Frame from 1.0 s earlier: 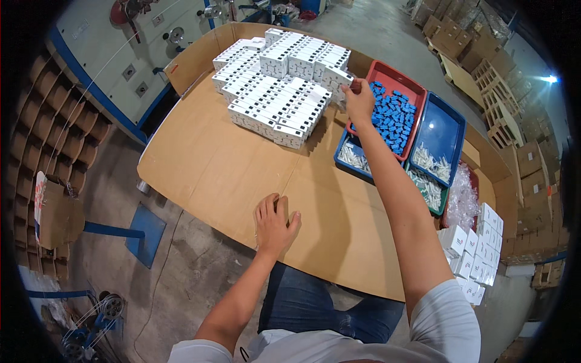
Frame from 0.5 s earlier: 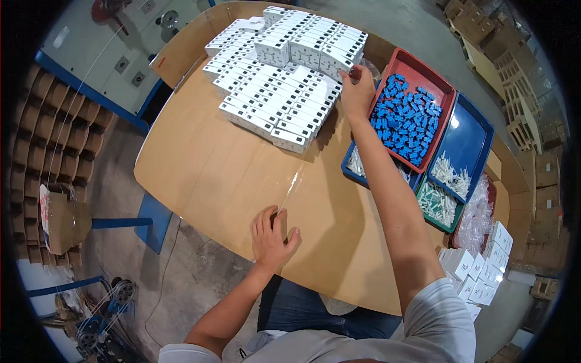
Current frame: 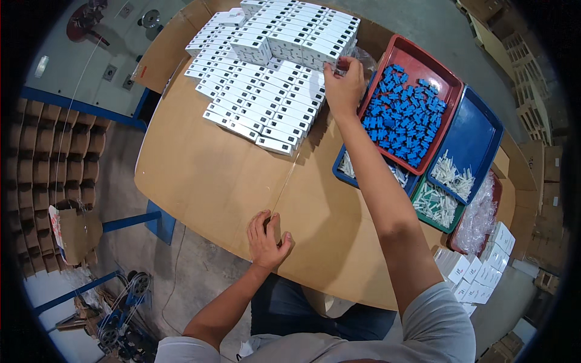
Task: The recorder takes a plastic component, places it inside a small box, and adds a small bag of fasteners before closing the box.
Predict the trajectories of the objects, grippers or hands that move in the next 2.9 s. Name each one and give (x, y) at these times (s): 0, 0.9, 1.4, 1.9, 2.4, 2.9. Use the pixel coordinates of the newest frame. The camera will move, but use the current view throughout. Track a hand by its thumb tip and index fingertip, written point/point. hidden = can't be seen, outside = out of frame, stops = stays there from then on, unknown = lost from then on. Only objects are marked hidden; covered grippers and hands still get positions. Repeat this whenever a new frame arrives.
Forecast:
small white printed box: (319, 55) (318, 60) (320, 70) (315, 70) (309, 75) (309, 75)
right hand: (327, 66)/(341, 61) (323, 63)/(345, 56) (325, 62)/(348, 52) (329, 65)/(341, 64) (328, 66)/(345, 62) (340, 231)/(344, 223)

